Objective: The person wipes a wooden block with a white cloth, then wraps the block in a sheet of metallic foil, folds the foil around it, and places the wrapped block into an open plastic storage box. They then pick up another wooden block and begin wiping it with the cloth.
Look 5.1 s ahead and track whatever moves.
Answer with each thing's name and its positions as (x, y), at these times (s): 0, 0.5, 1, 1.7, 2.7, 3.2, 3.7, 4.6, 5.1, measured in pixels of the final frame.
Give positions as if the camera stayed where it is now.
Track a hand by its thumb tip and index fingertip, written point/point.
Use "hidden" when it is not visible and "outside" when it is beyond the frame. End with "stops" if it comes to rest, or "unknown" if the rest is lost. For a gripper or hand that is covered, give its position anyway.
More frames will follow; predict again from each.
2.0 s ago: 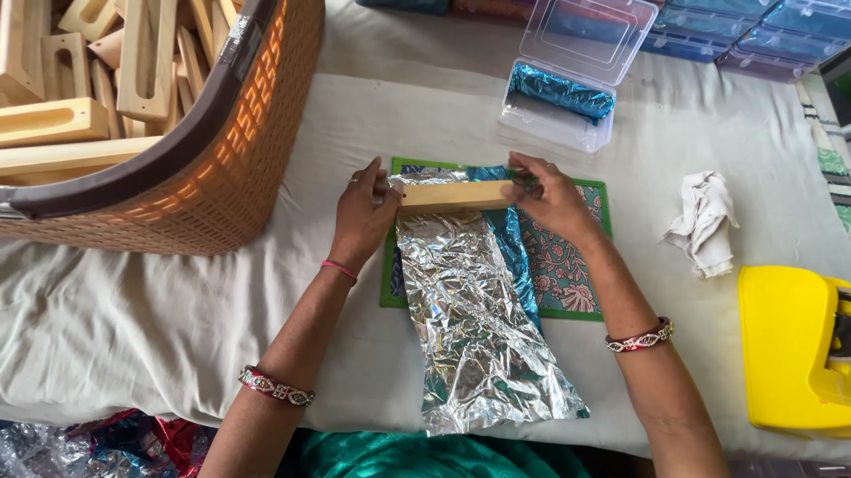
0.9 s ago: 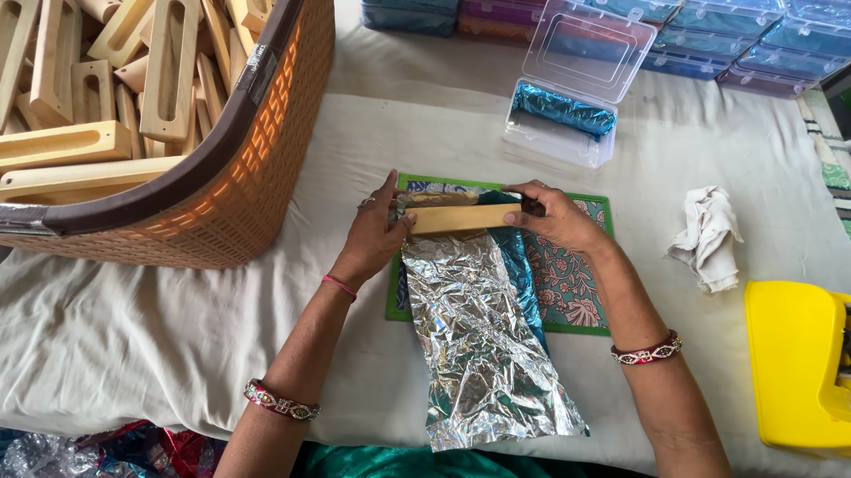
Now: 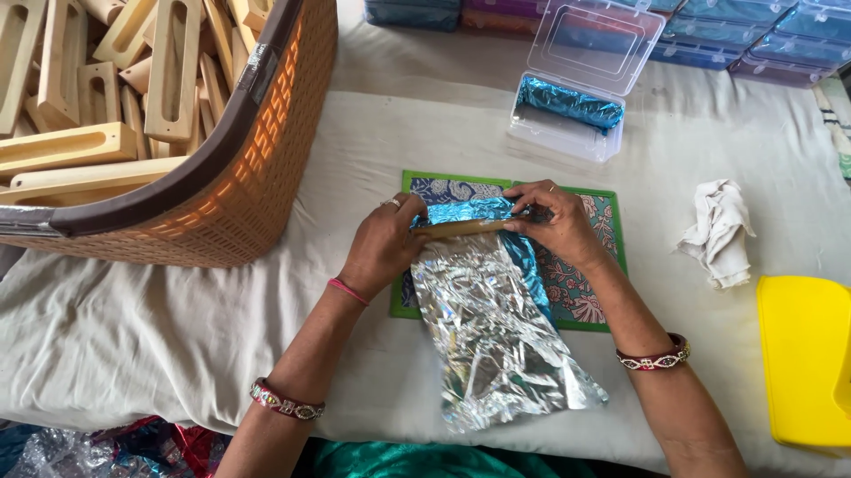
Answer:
blue and silver foil sheet: (489, 316) (480, 310) (484, 313) (478, 302) (480, 299) (483, 300) (475, 295) (473, 283) (475, 277)
left hand: (428, 241)/(421, 214) (417, 234)/(428, 205) (430, 240)/(428, 213) (427, 244)/(413, 206) (425, 238)/(421, 205) (427, 237)/(426, 209) (418, 244)/(410, 200) (436, 234)/(429, 187) (430, 233)/(434, 196)
right hand: (507, 227)/(514, 212) (523, 198)/(513, 187) (510, 228)/(504, 196) (507, 233)/(506, 197) (513, 227)/(507, 194) (512, 231)/(511, 197) (508, 241)/(504, 207) (507, 234)/(506, 195) (523, 210)/(518, 187)

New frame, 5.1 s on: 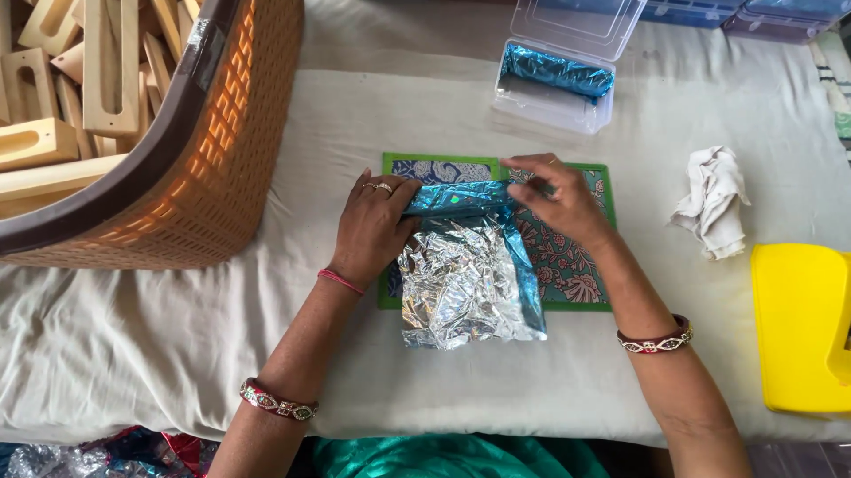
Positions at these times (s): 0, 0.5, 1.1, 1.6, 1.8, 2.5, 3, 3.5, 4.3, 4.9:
wooden block: (457, 199) (451, 211) (458, 215) (457, 225) (460, 227) (449, 210) (446, 212) (439, 219) (460, 227) (451, 234)
blue and silver foil sheet: (465, 266) (459, 270) (463, 276) (462, 278) (458, 271) (441, 250) (439, 250) (436, 247) (454, 258) (449, 257)
left hand: (416, 222)/(418, 183) (362, 219)/(362, 172) (423, 230)/(407, 205) (425, 242)/(411, 215) (423, 248)/(413, 219) (507, 334)/(502, 274) (501, 339)/(496, 281) (486, 327)/(492, 274) (431, 243)/(432, 208) (414, 247)/(408, 219)
right hand: (512, 193)/(506, 168) (499, 224)/(501, 195) (499, 229)/(493, 197) (502, 231)/(489, 204) (500, 244)/(485, 207) (490, 233)/(486, 193) (489, 236)/(489, 199) (488, 241)/(488, 208) (486, 247)/(486, 210) (482, 257)/(485, 222)

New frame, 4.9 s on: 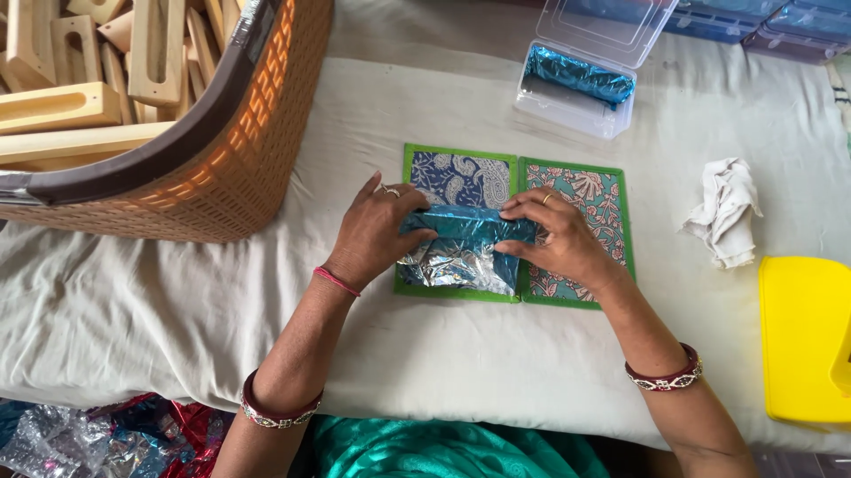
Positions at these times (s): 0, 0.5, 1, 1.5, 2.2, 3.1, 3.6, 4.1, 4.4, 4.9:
wooden block: (467, 224) (468, 210) (477, 214) (477, 213) (472, 219) (479, 221) (485, 219) (489, 221) (509, 221) (494, 221)
blue and silver foil sheet: (464, 247) (464, 222) (484, 223) (487, 223) (472, 223) (479, 221) (485, 219) (489, 221) (509, 221) (494, 221)
left hand: (430, 236)/(425, 207) (368, 196)/(370, 177) (485, 252)/(489, 193) (484, 255)/(487, 198) (434, 228)/(437, 197) (398, 226)/(400, 212) (514, 254)/(506, 196) (481, 223)/(469, 168) (486, 234)/(491, 186) (482, 237)/(487, 190)
right hand: (497, 249)/(502, 215) (501, 238)/(509, 199) (517, 244)/(520, 200) (512, 231)/(514, 205) (505, 243)/(511, 209) (515, 253)/(519, 212) (519, 249)/(524, 212) (516, 250)/(521, 212) (545, 253)/(555, 197) (489, 246)/(498, 186)

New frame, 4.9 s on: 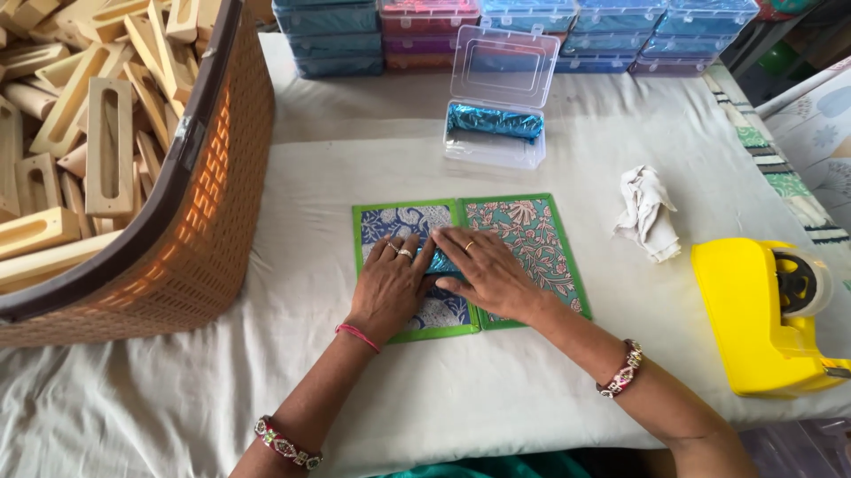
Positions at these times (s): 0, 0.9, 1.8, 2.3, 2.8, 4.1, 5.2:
wooden block: (441, 260) (432, 259) (472, 228) (529, 137) (505, 126) (496, 130) (501, 123)
blue and silver foil sheet: (441, 260) (432, 259) (472, 228) (529, 137) (505, 126) (496, 130) (501, 123)
left hand: (434, 277)/(430, 235) (383, 280)/(378, 251) (364, 254)/(371, 233) (367, 253)/(373, 233) (367, 248)/(372, 229) (458, 139)/(456, 91) (472, 134)/(467, 97)
right hand: (441, 284)/(437, 229) (471, 282)/(464, 235) (506, 256)/(504, 219) (561, 158)/(561, 134) (537, 136)/(535, 115) (522, 150)/(525, 121) (527, 147)/(542, 106)

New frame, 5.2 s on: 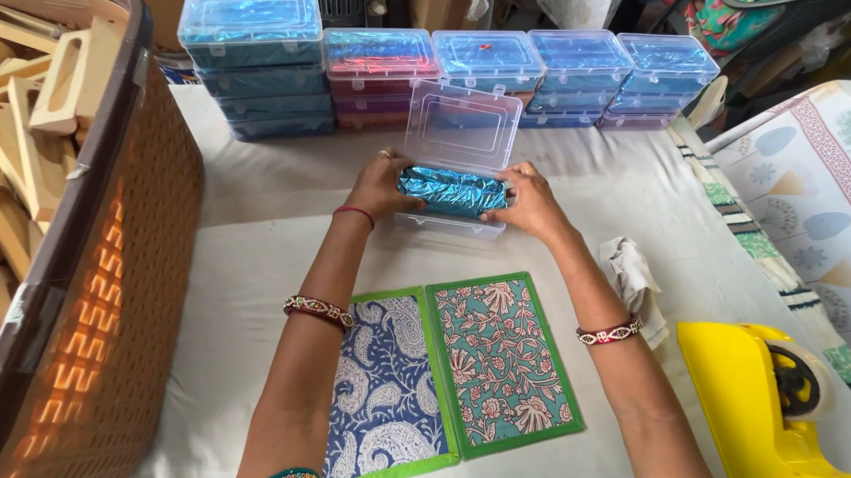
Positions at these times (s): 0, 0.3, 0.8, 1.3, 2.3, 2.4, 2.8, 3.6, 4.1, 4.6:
wooden block: (455, 195) (455, 199) (456, 209) (455, 205) (461, 210) (460, 211) (450, 208) (448, 211) (455, 206) (455, 206)
blue and silver foil sheet: (455, 195) (455, 199) (456, 209) (455, 205) (461, 210) (460, 211) (450, 208) (448, 211) (455, 206) (455, 206)
left hand: (423, 209)/(416, 167) (423, 213)/(416, 171) (403, 202)/(410, 177) (402, 195)/(401, 172) (452, 225)/(448, 200) (450, 224)/(447, 199) (414, 205)/(408, 176) (403, 208)/(404, 179) (400, 205)/(405, 184) (393, 362)/(387, 317)
right hand: (484, 221)/(497, 175) (486, 226)/(497, 181) (489, 216)/(501, 180) (502, 206)/(508, 182) (510, 203)/(510, 184) (509, 202)/(509, 185) (496, 205)/(500, 191) (465, 226)/(462, 212) (501, 210)/(506, 206) (540, 199)/(545, 212)

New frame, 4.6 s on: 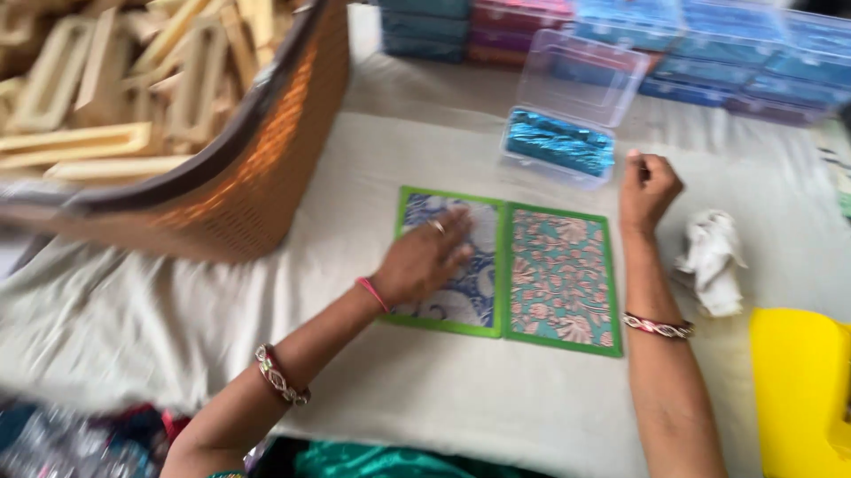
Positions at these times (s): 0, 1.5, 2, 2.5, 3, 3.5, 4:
slotted wooden block: hidden hidden (74, 89) (43, 78) (71, 86) outside (486, 229)
slotted wooden block: hidden hidden hidden (58, 100) (90, 117) (7, 36) (488, 249)
left hand: (468, 248)/(470, 216) (19, 42)/outside (35, 123)/(21, 95) outside (61, 102)/(53, 111) outside (444, 257)/(450, 224)
right hand: (634, 150)/(636, 165) (454, 246)/(446, 223) (451, 240)/(443, 220) (453, 243)/(445, 222) (453, 243)/(444, 223) (460, 237)/(455, 220) (562, 163)/(560, 170)

